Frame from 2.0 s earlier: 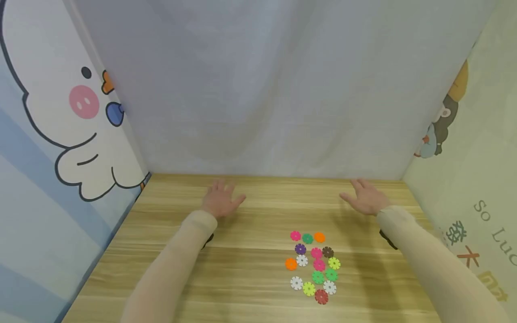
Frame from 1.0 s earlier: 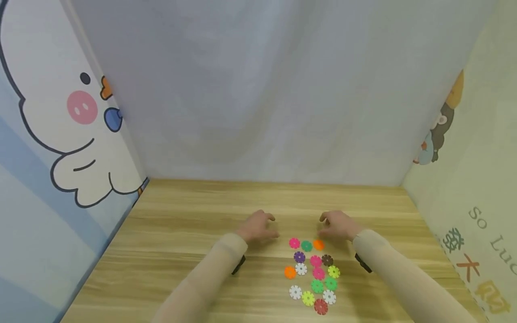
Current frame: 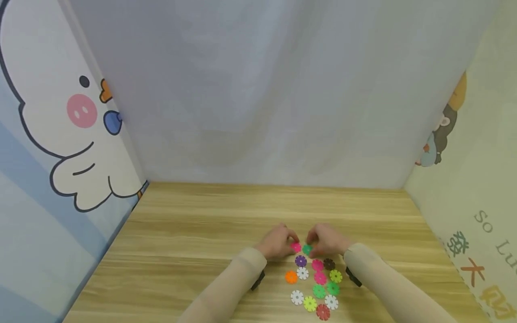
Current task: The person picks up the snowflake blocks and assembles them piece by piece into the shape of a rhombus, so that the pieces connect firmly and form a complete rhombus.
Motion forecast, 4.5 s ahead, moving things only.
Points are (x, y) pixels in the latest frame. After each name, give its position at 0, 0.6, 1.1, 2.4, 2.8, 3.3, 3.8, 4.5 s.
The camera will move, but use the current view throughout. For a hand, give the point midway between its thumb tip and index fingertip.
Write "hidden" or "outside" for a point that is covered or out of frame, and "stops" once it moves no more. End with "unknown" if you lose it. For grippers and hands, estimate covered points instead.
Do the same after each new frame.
teal green snowflake block: (307, 249) (307, 249) (306, 245) (298, 239) (299, 240) (296, 238) (294, 239) (292, 239)
left hand: (292, 242) (289, 241) (283, 236) (284, 234) (284, 235) (283, 237) (281, 237) (287, 242)
right hand: (302, 245) (302, 244) (302, 239) (295, 235) (293, 235) (290, 235) stops

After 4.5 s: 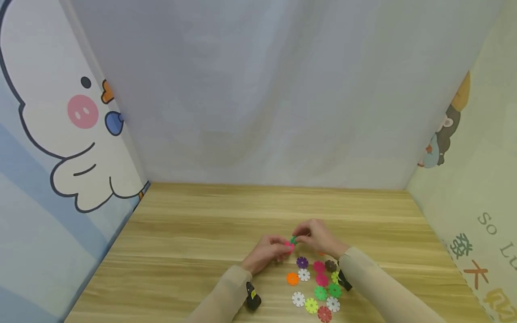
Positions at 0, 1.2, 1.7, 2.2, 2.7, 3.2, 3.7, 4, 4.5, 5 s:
pink snowflake block: (289, 248) (284, 251) stops
orange snowflake block: (320, 253) (320, 253) (320, 249) (321, 249) (319, 247) (310, 242) (298, 242) (295, 242) stops
left hand: (288, 243) (285, 240) (281, 238) stops
right hand: (288, 235) (295, 234) (311, 241) (315, 244) (312, 240) (303, 235) (293, 235) (291, 235) (290, 237) (287, 238)

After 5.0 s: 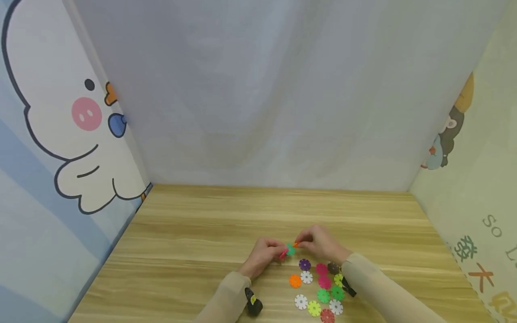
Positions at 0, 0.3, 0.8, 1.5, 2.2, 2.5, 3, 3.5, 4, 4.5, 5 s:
purple snowflake block: (305, 265) (305, 265) (305, 265) (305, 265) (305, 265) (305, 265) (305, 265) (304, 264) (305, 262) (304, 250) (302, 247)
right hand: (290, 240) (289, 240) (288, 240) (288, 240) (286, 239) (286, 241) (296, 252) (297, 257) (298, 256) (299, 242) (297, 239)

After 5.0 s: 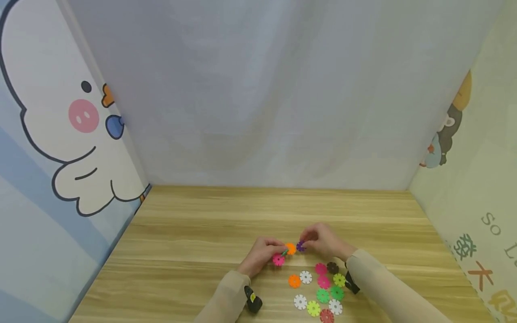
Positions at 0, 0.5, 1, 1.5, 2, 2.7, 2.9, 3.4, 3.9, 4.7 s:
right hand: (296, 239) (293, 239) (290, 241) (289, 242) (288, 242) (287, 240) (287, 239) (291, 238) (305, 247) (322, 259)

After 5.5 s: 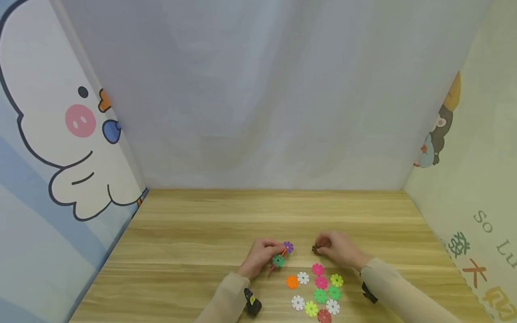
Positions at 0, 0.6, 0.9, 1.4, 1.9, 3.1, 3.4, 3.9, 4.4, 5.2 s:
pink snowflake block: (271, 270) (271, 270) (271, 270) (271, 270) (271, 270) (274, 280) stops
brown snowflake block: (316, 249) (299, 247) (297, 247) (295, 247) hidden (291, 248) stops
pink snowflake block: (317, 269) (317, 269) (317, 269) (317, 269) (317, 269) (317, 269) (317, 269) (316, 268) (315, 262) (304, 246)
right hand: (310, 243) (296, 243) (293, 243) (290, 244) unknown

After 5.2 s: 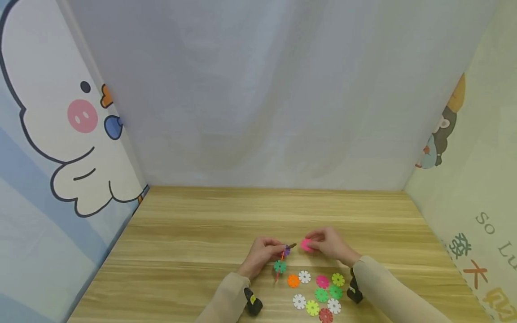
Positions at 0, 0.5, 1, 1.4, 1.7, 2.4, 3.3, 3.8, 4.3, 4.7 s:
pink snowflake block: (277, 278) (277, 279) (276, 280) (274, 280) (274, 281) (273, 280) (273, 287) stops
teal green snowflake block: (279, 266) (279, 268) (280, 268) (278, 269) (278, 270) (278, 270) (275, 275) stops
orange snowflake block: (283, 257) (283, 257) (283, 259) (282, 259) (282, 260) (281, 260) (277, 264) stops
purple snowflake block: (287, 250) (288, 252) (288, 252) (286, 254) (286, 254) (286, 255) (279, 257) stops
pink snowflake block: (306, 245) (303, 244) (301, 245) (299, 246) (300, 247) (300, 248) (293, 246) (290, 246) stops
right hand: (300, 236) (297, 236) (295, 237) (294, 238) (294, 239) (294, 241) (286, 238) (284, 237) (294, 250) (296, 266)

